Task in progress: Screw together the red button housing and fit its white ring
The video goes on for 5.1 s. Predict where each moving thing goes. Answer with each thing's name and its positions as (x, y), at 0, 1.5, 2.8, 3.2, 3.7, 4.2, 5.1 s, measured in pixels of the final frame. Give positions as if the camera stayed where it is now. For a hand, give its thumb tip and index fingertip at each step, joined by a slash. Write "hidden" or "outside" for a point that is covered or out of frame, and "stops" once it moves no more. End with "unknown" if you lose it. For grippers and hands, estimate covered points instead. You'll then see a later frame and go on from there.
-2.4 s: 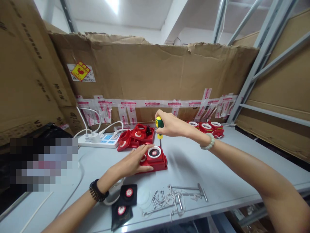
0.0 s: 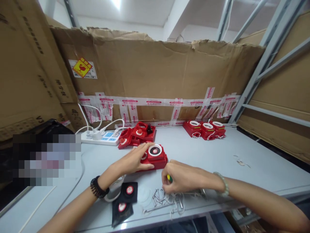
green and yellow screwdriver: (169, 179) (170, 140) (162, 139) (165, 145) (167, 143) (168, 146) (166, 145)
right hand: (168, 189)/(167, 192) (168, 134)/(172, 123) (154, 136)/(162, 134) (162, 145)/(165, 145) (159, 139)/(168, 136) (156, 138)/(168, 126) (165, 144)/(162, 140)

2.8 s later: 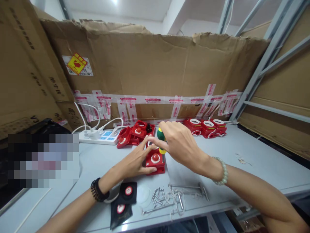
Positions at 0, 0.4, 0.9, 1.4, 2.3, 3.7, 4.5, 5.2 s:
green and yellow screwdriver: (161, 139) (164, 145) (166, 143) (168, 146) (165, 145) (166, 143) (167, 141) (169, 141)
right hand: (152, 135)/(161, 134) (161, 146)/(164, 145) (158, 139)/(168, 136) (155, 138)/(168, 125) (165, 145)/(161, 140) (160, 144)/(165, 138) (161, 144)/(165, 134) (164, 141)/(164, 132)

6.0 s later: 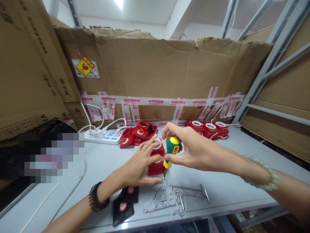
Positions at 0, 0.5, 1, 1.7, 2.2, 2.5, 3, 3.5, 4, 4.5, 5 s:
green and yellow screwdriver: (170, 153) (168, 143) (152, 142) (155, 143) (148, 151) (148, 153) (155, 150) (149, 152) (147, 152) (151, 150) (152, 149)
left hand: (162, 183)/(166, 159) (159, 179)/(164, 162) (148, 171)/(153, 143) (151, 170)/(154, 139) (151, 169)/(156, 146) (151, 169)/(156, 147) (152, 169)/(156, 141) (151, 169)/(156, 145) (151, 170)/(157, 146) (152, 169)/(156, 143) (151, 170)/(156, 142)
right hand: (171, 155)/(164, 143) (166, 143)/(166, 132) (150, 141)/(149, 137) (154, 142)/(152, 140) (144, 141)/(147, 140) (141, 139)/(147, 138) (149, 137)/(157, 134) (150, 139)/(143, 139) (144, 147)/(146, 145) (152, 141)/(144, 139) (145, 138)/(149, 131)

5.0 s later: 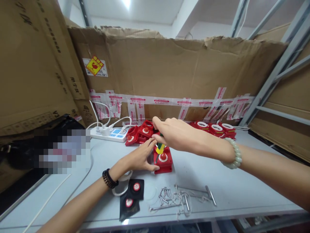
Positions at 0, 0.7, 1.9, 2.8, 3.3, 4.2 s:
right hand: (153, 137)/(157, 130) (155, 148)/(157, 140) (150, 142)/(156, 133) (158, 144)/(153, 134) (156, 144)/(154, 133) (156, 146)/(155, 137)

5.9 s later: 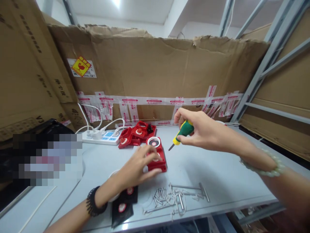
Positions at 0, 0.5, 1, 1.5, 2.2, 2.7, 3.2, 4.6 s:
green and yellow screwdriver: (181, 135) (178, 150) (181, 156) (184, 165) stops
red housing cover with white ring: (155, 151) (155, 152) (155, 150) (158, 149) (156, 146) (146, 157) (165, 134) (163, 137)
left hand: (160, 171)/(161, 161) (153, 160)/(153, 137) (153, 161)/(152, 135) (159, 164)/(155, 136) (146, 141)/(148, 145) (145, 158)/(143, 157) (148, 185)/(146, 189) (139, 172)/(145, 157)
right hand: (180, 138)/(177, 126) (181, 152)/(177, 151) (179, 159)/(179, 155) (158, 142)/(157, 137) (156, 144)/(156, 137) (148, 160)/(149, 146) (165, 123)/(164, 122) (161, 128)/(163, 128)

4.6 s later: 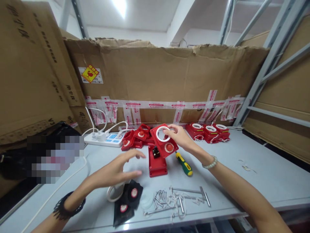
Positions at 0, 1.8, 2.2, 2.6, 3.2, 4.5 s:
red housing cover with white ring: (164, 140) (160, 135) (158, 136) (155, 142) (153, 145) (147, 152)
left hand: (141, 173)/(146, 158) (149, 128)/(155, 132) (152, 142)/(153, 130) (145, 135)/(153, 137) (147, 137)/(149, 140) (144, 139)/(145, 157)
right hand: (162, 131)/(164, 131) (155, 149)/(159, 123) (155, 144)/(158, 126) (152, 159)/(155, 130) (153, 161)/(152, 132) (152, 156)/(144, 145)

